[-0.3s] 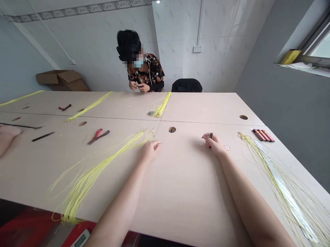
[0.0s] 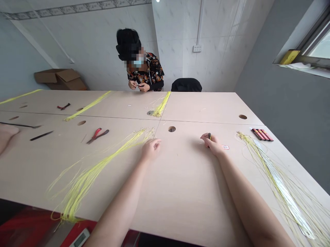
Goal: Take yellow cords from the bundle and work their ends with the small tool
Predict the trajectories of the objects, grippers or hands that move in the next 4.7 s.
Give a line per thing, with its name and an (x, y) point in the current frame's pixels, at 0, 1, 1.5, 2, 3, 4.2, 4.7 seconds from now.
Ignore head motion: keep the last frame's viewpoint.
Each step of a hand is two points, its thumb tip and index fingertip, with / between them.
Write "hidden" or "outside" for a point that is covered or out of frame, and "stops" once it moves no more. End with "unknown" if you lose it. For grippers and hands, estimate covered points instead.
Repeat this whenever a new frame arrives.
small black and yellow tool: (209, 137) (207, 137) (206, 138) (206, 138) (199, 144) (197, 146) (198, 147)
left hand: (157, 144)/(161, 142) (154, 142)/(156, 143) (156, 144)/(157, 145) (158, 142)/(161, 144) (185, 149)/(187, 151) stops
right hand: (202, 137)/(202, 139) (201, 140)/(200, 141) (201, 140)/(199, 141) (201, 140)/(200, 141) (193, 145)/(191, 148) (190, 150)/(193, 152) (190, 151)/(192, 154)

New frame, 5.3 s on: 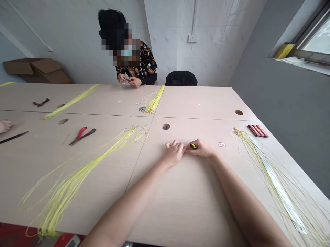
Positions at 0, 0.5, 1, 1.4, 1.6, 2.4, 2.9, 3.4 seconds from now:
left hand: (183, 149)/(183, 152) (184, 148)/(184, 151) (184, 146)/(184, 147) (185, 148)/(184, 145) (185, 148)/(183, 146) (186, 150)/(184, 152) (184, 148)/(180, 150) (183, 147)/(180, 145)
right hand: (186, 151)/(187, 153) (186, 151)/(188, 153) (188, 148)/(190, 150) (188, 145)/(189, 148) (188, 145)/(189, 148) (188, 145)/(189, 148) (187, 144)/(188, 147) (185, 142)/(188, 145)

